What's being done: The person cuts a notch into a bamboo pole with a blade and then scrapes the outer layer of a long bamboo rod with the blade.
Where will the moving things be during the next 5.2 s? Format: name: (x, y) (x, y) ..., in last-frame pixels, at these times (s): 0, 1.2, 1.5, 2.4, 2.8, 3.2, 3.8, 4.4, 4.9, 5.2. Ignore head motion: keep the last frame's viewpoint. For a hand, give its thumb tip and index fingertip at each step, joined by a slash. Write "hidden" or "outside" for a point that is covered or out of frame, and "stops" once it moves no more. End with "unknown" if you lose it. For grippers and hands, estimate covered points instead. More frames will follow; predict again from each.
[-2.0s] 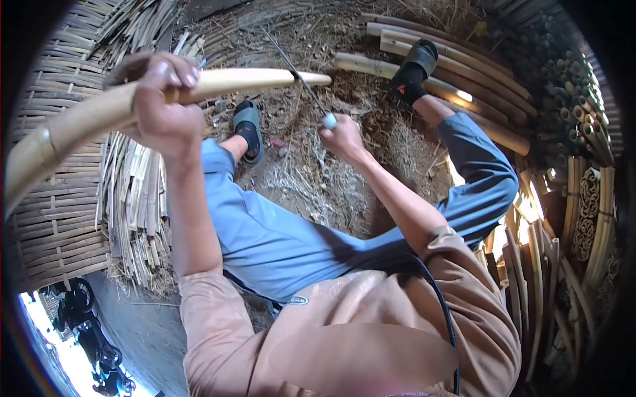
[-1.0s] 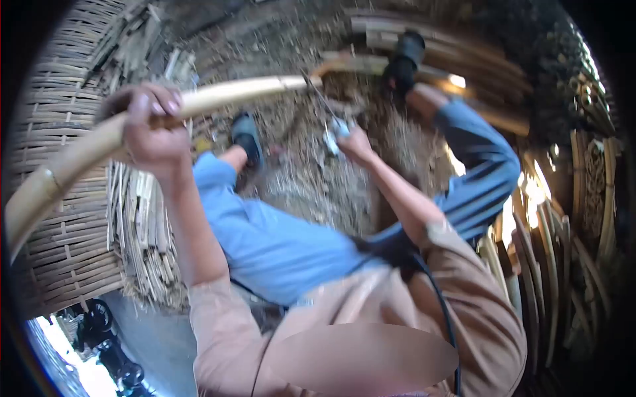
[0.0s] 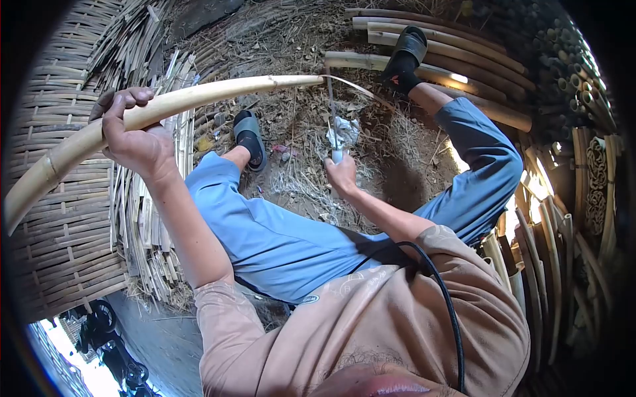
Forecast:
long pale bamboo pole: (179, 101) (179, 101) (172, 107) (161, 120) (81, 315) (154, 339) (181, 347) (164, 355) (130, 227) (179, 176)
long knife with light blue handle: (332, 114) (314, 123) (312, 145) (336, 106) (341, 130) hidden hidden hidden (343, 127) (339, 123)
left hand: (120, 99)/(120, 94) (129, 111)/(123, 87) (125, 114)/(116, 97) (116, 152)/(95, 108) (131, 312)/(58, 269) (162, 308)/(89, 280) (165, 311)/(96, 289) (158, 323)/(95, 304) (140, 231)/(100, 206) (141, 184)/(107, 158)
right hand: (329, 160)/(333, 160) (326, 157)/(330, 156) (311, 176)/(317, 177) (335, 138)/(340, 142) (347, 151)/(351, 154) stops

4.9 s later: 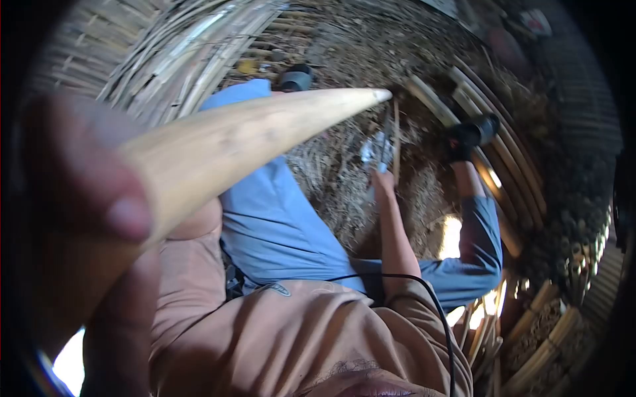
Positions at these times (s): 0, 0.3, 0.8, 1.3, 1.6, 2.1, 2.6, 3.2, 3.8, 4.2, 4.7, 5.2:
long pale bamboo pole: (219, 149) (340, 113) (347, 79) (262, 58) (273, 58) (280, 41) (274, 44) (316, 62) (316, 42) (319, 55) (310, 46) (310, 41)
long knife with light blue handle: (385, 147) (385, 142) (384, 146) (399, 130) (385, 113) (380, 119) (379, 116) (379, 133) (382, 108) (363, 106) (370, 112) (380, 104)
left hand: (228, 169)/(175, 10) (296, 67)/outside (321, 85)/outside unknown
right hand: (369, 169)/(370, 172) (370, 168)/(371, 176) (371, 171)/(372, 176) (377, 157)/(377, 161) (373, 149)/(377, 145) (363, 156)/(364, 157) (362, 155)/(363, 157) (365, 179)/(372, 168) (362, 151)/(366, 147) (359, 148)/(363, 143) (355, 146)/(357, 144) (356, 144)/(354, 150)

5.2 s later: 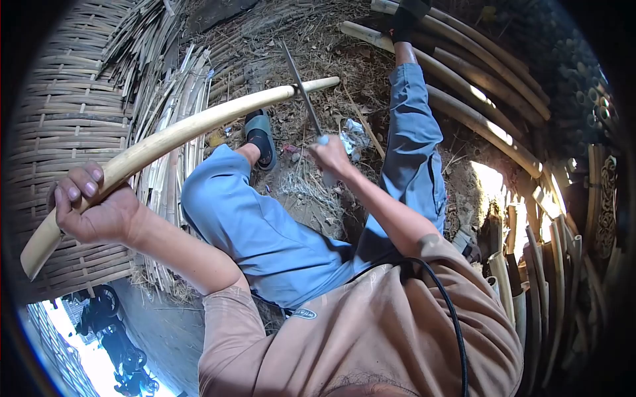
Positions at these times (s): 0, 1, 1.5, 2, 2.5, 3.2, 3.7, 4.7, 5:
long pale bamboo pole: (174, 136) (177, 139) (175, 139) (172, 138) (168, 137) (169, 126) (173, 131) (184, 129) (185, 127)
long knife with light blue handle: (308, 104) (305, 97) (290, 108) (279, 111) (290, 100) (287, 103) (283, 105) (314, 90) (302, 97)
left hand: (58, 192)/(71, 204) (62, 204)/(75, 215) (57, 191)/(69, 201) (60, 184)/(69, 195) (58, 184)/(70, 197) (61, 178)/(70, 170) (60, 183)/(69, 161) (63, 184)/(81, 197) (62, 182)/(81, 199)
right hand: (313, 149)/(315, 155) (317, 135)/(319, 139) (305, 151)/(305, 152) (305, 157)/(305, 156) (308, 144)/(310, 146) (306, 149)/(305, 148) (302, 152)/(305, 154) (328, 129)/(331, 134) (319, 138)/(322, 143)

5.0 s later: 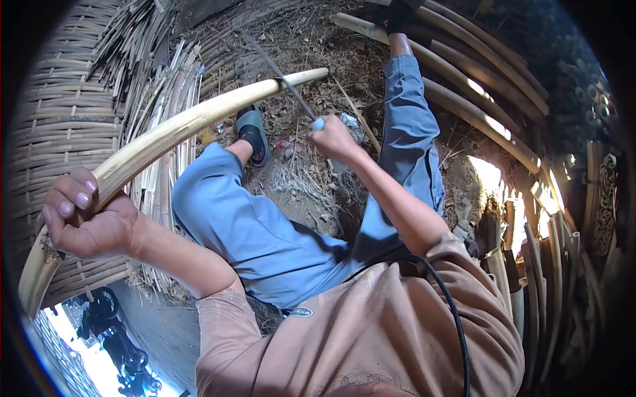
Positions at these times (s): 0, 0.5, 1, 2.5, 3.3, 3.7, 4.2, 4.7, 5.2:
long pale bamboo pole: (167, 134) (165, 136) (163, 139) (156, 134) (161, 124) (169, 118) (185, 124) (180, 127) (173, 130)
long knife with light blue handle: (293, 92) (299, 89) (295, 95) (293, 92) (302, 89) (300, 93) (303, 98) (284, 111) (286, 106)
left hand: (45, 205)/(66, 220) (50, 204)/(62, 207) (54, 204)/(64, 208) (44, 257)/(47, 205) (34, 247)/(46, 185) (36, 250)/(44, 189) (40, 245)/(60, 202) (38, 234)/(65, 210) (39, 219)/(65, 206)
right hand: (312, 135)/(315, 140) (309, 129)/(310, 132) (311, 136)/(314, 139) (306, 137)/(309, 139) (316, 130)/(318, 133) (311, 136)/(315, 140) (316, 140)/(318, 142) (308, 155)/(308, 154) (307, 149)/(309, 152)

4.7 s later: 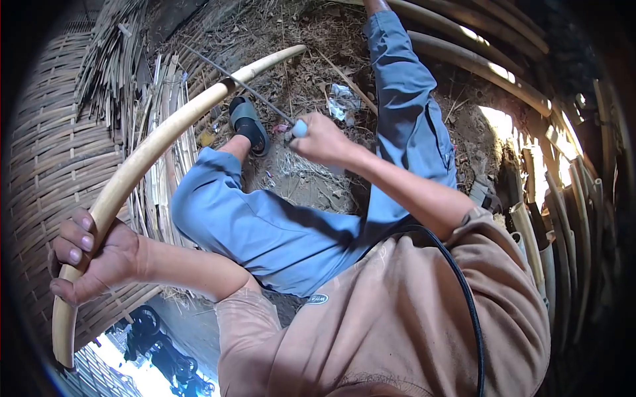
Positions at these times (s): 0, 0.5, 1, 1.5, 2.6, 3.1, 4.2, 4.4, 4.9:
long pale bamboo pole: (149, 149) (143, 155) (139, 158) (150, 148) (142, 154) (147, 151) (146, 145) (143, 152) (142, 151)
long knife with light blue handle: (260, 98) (264, 92) (272, 75) (263, 87) (265, 81) (238, 102) (247, 79) (237, 111) (252, 82)
left hand: (52, 286)/(68, 258) (49, 273)/(68, 254) (48, 265)/(64, 254) (52, 258)/(62, 260) (54, 253)/(61, 252) (65, 246)/(58, 235) (63, 227)/(71, 235) stops
right hand: (296, 137)/(298, 136) (295, 130)/(299, 133) (294, 115)/(296, 117) (292, 124)/(295, 125) (282, 125)/(286, 127) (270, 147)/(272, 147) (270, 122)/(274, 125) (268, 139)/(270, 137) (273, 122)/(275, 121)

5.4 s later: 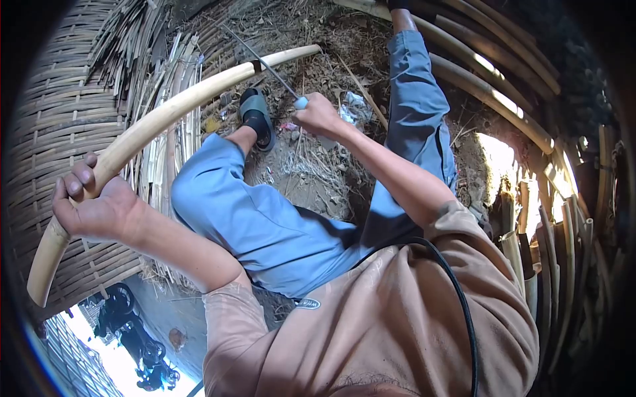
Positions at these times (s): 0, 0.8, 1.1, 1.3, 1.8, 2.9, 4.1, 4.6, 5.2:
long pale bamboo pole: (159, 118) (160, 118) (159, 121) (152, 120) (148, 124) (147, 110) (179, 147) (116, 110) (32, 123)
long knife with light blue handle: (272, 71) (296, 70) (272, 80) (269, 76) (268, 76) (348, 108) (325, 91) (347, 112) (346, 118)
left hand: (61, 183)/(67, 193) (58, 179)/(65, 191) (59, 182)/(67, 191) (56, 176)/(66, 185) (55, 169)/(67, 184) (32, 218)/(29, 195) (89, 270)/(80, 271) (184, 63)/(172, 60) (42, 119)/(43, 102)
right hand: (297, 118)/(299, 119) (305, 110)/(307, 111) (291, 125)/(291, 119) (297, 119)/(298, 115) (291, 115)/(295, 115) (354, 134)/(361, 129) (344, 138)/(350, 126) (355, 137)/(362, 136) (355, 143)/(362, 140)

